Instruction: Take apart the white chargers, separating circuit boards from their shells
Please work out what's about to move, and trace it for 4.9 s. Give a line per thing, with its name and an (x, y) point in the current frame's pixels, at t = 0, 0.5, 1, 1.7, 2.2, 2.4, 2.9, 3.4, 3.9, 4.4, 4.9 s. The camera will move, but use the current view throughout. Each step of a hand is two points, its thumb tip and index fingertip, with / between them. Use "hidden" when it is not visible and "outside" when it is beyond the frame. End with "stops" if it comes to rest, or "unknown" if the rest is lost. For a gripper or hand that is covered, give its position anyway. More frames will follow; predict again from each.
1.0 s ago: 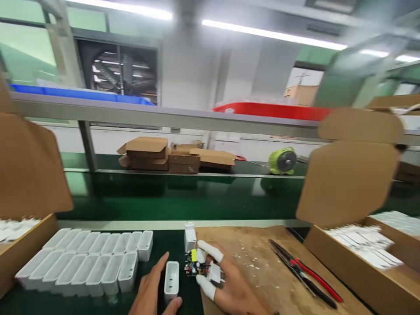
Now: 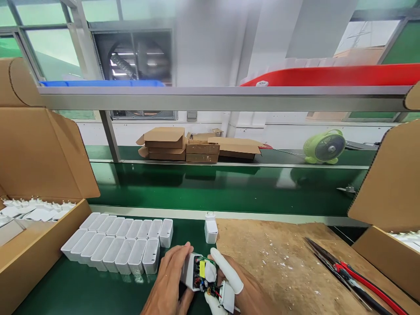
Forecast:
white charger shell: (191, 271) (191, 272) (189, 273) (190, 274) (189, 273) (189, 272) (198, 280) (192, 279) (197, 281) (196, 284) (191, 284)
circuit board with white plug cap: (207, 275) (207, 275) (205, 275) (205, 276) (204, 276) (203, 275) (201, 277) (191, 272) (197, 273) (195, 277) (192, 272)
left hand: (184, 278)/(189, 245) (183, 281)/(190, 248) (183, 280)/(189, 248) (184, 281)/(189, 248) (184, 281)/(188, 248) (184, 281)/(189, 248) (195, 295)/(193, 248) (190, 283)/(188, 242) (187, 269)/(193, 253) (186, 266)/(184, 273) (191, 259)/(181, 263)
right hand: (221, 292)/(209, 248) (221, 295)/(205, 254) (220, 293)/(206, 251) (219, 300)/(203, 259) (218, 297)/(203, 259) (219, 298)/(203, 259) (214, 299)/(207, 254) (209, 288)/(194, 273) (202, 287)/(199, 277) (209, 297)/(193, 281) (205, 294)/(191, 279)

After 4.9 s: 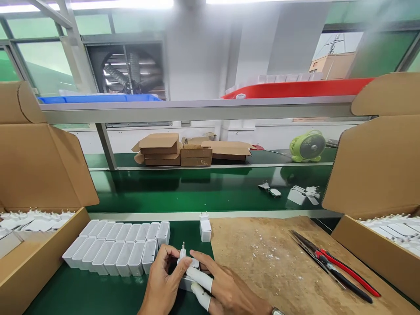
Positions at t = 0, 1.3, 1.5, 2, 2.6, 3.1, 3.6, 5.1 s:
white charger shell: (188, 278) (188, 274) (189, 270) (189, 274) (195, 270) (188, 263) (196, 232) (197, 231)
circuit board with white plug cap: (188, 267) (190, 264) (189, 263) (189, 262) (188, 259) (187, 257) (196, 225) (196, 225)
left hand: (186, 255)/(178, 260) (182, 272)/(189, 251) (181, 270)/(179, 250) (189, 284)/(179, 245) (191, 283)/(181, 245) (183, 266)/(177, 235) (193, 240)/(198, 224) unknown
right hand: (201, 286)/(187, 273) (203, 280)/(186, 269) (199, 276)/(189, 261) (195, 275)/(187, 264) (200, 256)/(186, 258) (211, 247)/(205, 240) (211, 249)/(211, 225) (210, 200)/(211, 192)

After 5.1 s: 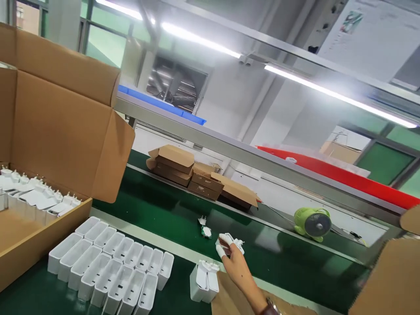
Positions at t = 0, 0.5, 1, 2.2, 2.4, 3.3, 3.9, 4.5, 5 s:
white charger shell: (146, 296) (146, 296) (146, 296) (143, 301) (142, 298) outside outside outside outside
circuit board with white plug cap: (205, 229) (199, 218) (263, 277) outside outside outside outside outside outside
right hand: (215, 245)/(215, 235) (197, 224)/(198, 218) (263, 261)/(250, 260) outside/(232, 306) outside/(231, 309) outside/(225, 289) unknown

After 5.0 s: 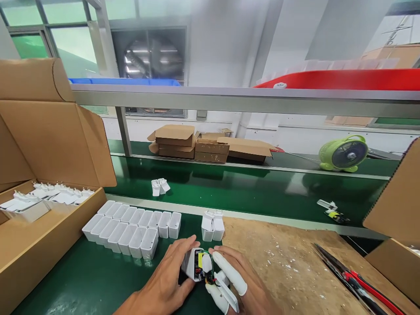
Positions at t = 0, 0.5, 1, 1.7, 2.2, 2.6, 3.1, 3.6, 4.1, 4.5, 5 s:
white charger shell: (191, 263) (190, 265) (193, 270) (198, 269) (202, 270) (199, 269) (199, 270) (203, 269) (205, 273) (206, 272) (202, 266)
circuit board with white plug cap: (204, 265) (203, 265) (203, 271) (201, 268) (199, 263) (197, 261) (202, 262) (201, 261) (203, 264) (202, 262) (199, 257)
left hand: (188, 273)/(194, 238) (191, 275)/(194, 239) (193, 277)/(199, 242) (196, 286)/(199, 243) (194, 271)/(191, 234) (190, 259)/(190, 234) (191, 253)/(193, 235) (192, 255)/(195, 228) (194, 256)/(205, 239) (194, 255)/(205, 240) (180, 243)/(187, 229)
right hand: (222, 280)/(211, 253) (221, 281)/(210, 253) (213, 285)/(207, 256) (208, 289)/(204, 253) (215, 277)/(202, 263) (216, 278)/(201, 263) (217, 277)/(202, 260) (213, 277)/(196, 261) (213, 278)/(196, 259) (209, 277)/(192, 259) (209, 274)/(194, 259)

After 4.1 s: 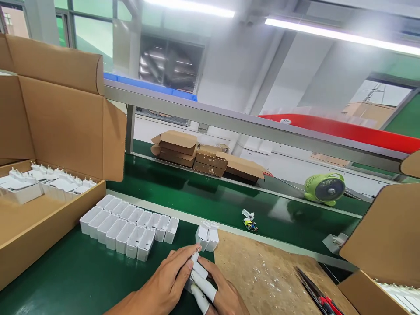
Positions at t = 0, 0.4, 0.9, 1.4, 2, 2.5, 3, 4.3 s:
white charger shell: (192, 282) (193, 280) (191, 272) (193, 275) (198, 278) stops
circuit board with white plug cap: (249, 223) (249, 223) (249, 223) (249, 223) (249, 223) (215, 212) (238, 229) (248, 270)
left hand: (191, 262)/(201, 247) (191, 261)/(202, 248) (180, 247)/(186, 235) (192, 279)/(201, 257) (190, 269)/(191, 254) unknown
right hand: (206, 286)/(192, 265) (201, 285)/(189, 264) (201, 281)/(190, 264) (205, 283)/(194, 265) (217, 263)/(213, 251) (212, 210)/(215, 210) (231, 228)/(235, 219) (203, 286)/(192, 264)

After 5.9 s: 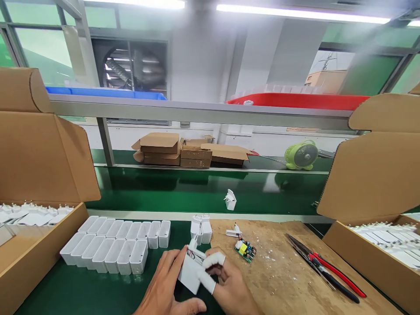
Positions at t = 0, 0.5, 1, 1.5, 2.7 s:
white charger shell: (191, 273) (185, 270) (183, 267) (179, 237) (180, 241)
circuit board with white plug cap: (195, 257) (185, 264) (184, 261) (178, 232) (179, 233)
left hand: (197, 299)/(188, 246) (185, 278)/(182, 250) (186, 276)/(181, 257) (185, 248)/(181, 215) (194, 206)/(187, 184)

